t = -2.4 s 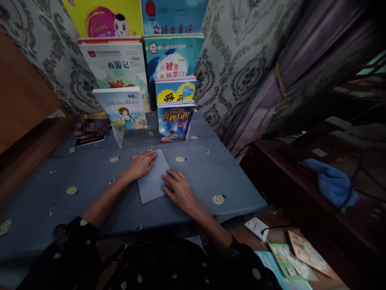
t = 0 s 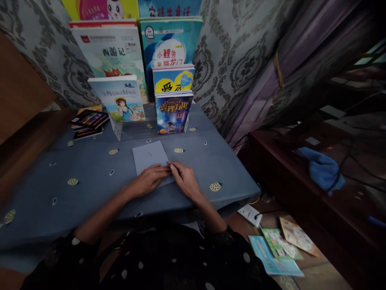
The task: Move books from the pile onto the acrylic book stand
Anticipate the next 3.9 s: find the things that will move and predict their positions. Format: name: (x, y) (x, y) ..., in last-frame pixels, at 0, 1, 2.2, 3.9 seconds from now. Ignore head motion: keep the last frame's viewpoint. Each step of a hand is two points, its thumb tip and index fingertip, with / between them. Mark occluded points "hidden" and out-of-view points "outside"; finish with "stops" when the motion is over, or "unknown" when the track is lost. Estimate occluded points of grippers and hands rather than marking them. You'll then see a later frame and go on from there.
gray notebook: (153, 164) (152, 167) (152, 166) (141, 142)
left hand: (162, 177)/(176, 174) (134, 140)/(142, 140) (145, 154)/(146, 147) (140, 152)/(130, 137)
right hand: (171, 165)/(163, 163) (135, 161)/(131, 156) (154, 177)/(156, 162) (144, 147)/(150, 126)

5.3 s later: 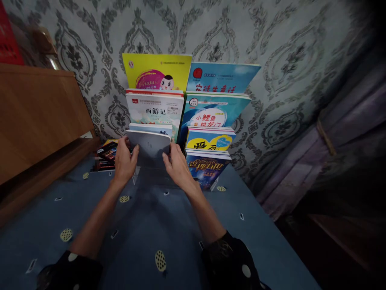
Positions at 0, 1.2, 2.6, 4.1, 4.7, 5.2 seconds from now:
black book with colorful pictures: (110, 152) (110, 152) (113, 153) (146, 243) (145, 235) (146, 232)
left hand: (137, 144)/(131, 137) (135, 149)/(135, 143) (119, 164)/(117, 155) outside/(138, 266) (140, 214)/(144, 201) (143, 211)/(146, 201)
right hand: (164, 152)/(162, 142) (163, 155)/(170, 140) (163, 169)/(172, 149) (161, 232)/(158, 212) (158, 233)/(156, 215) (161, 213)/(159, 200)

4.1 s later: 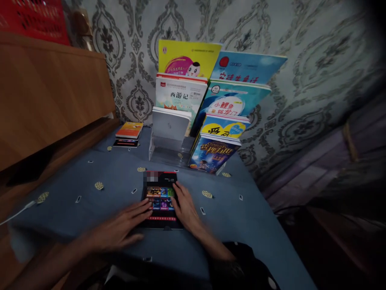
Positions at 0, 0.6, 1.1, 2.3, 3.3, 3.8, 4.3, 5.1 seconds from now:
left hand: (141, 232)/(155, 210) (155, 182)/(159, 173) (158, 180)/(161, 174) (155, 176)/(158, 174) (153, 175)/(158, 171) (151, 175)/(157, 170) (150, 174)/(157, 170) (154, 177)/(160, 171)
right hand: (172, 196)/(170, 183) (169, 197)/(168, 185) (173, 184)/(172, 175) (174, 179)/(175, 169) (176, 180)/(174, 170) (176, 180)/(175, 169) (177, 180)/(176, 169) (181, 178)/(176, 168)

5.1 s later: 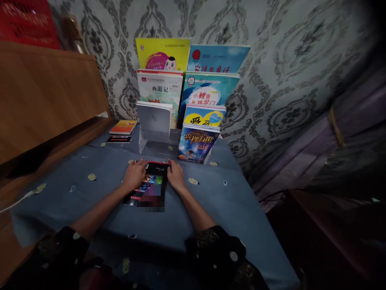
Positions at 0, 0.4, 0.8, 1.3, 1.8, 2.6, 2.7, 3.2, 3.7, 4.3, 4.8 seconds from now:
left hand: (143, 168)/(150, 163) (146, 170)/(156, 164) (152, 170)/(162, 167) (160, 170)/(169, 164) (160, 169)/(169, 166) (148, 165)/(151, 164) (151, 166)/(155, 164) (162, 169)/(172, 167) (162, 170)/(170, 167) (161, 170)/(170, 168) (160, 172)/(170, 171)

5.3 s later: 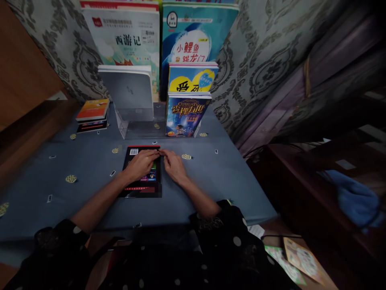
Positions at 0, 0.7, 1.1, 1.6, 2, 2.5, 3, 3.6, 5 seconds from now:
left hand: (152, 160)/(163, 156) (151, 172)/(162, 168) (153, 186)/(166, 178) (147, 208)/(164, 197) (141, 210)/(159, 197) (117, 209)/(131, 194) (122, 204)/(138, 191) (125, 190)/(136, 181) (131, 173)/(136, 165)
right hand: (164, 158)/(155, 150) (166, 170)/(156, 162) (168, 182)/(157, 173) (168, 200)/(155, 189) (166, 201)/(153, 191) (159, 201)/(151, 191) (165, 187)/(156, 183) (121, 173)/(115, 170) (155, 160)/(155, 150)

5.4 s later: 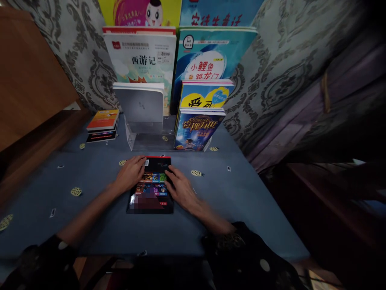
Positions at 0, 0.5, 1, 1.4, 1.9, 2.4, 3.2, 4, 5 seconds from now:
left hand: (143, 165)/(149, 158) (160, 163)/(172, 158) (160, 163)/(169, 158) (140, 163)/(147, 157) (137, 165)/(140, 159) (135, 177)/(138, 167) (120, 232)/(133, 216) (163, 225)/(175, 213) (161, 164)/(165, 157)
right hand: (166, 181)/(162, 171) (166, 182)/(162, 171) (163, 191)/(163, 173) (161, 203)/(160, 173) unknown

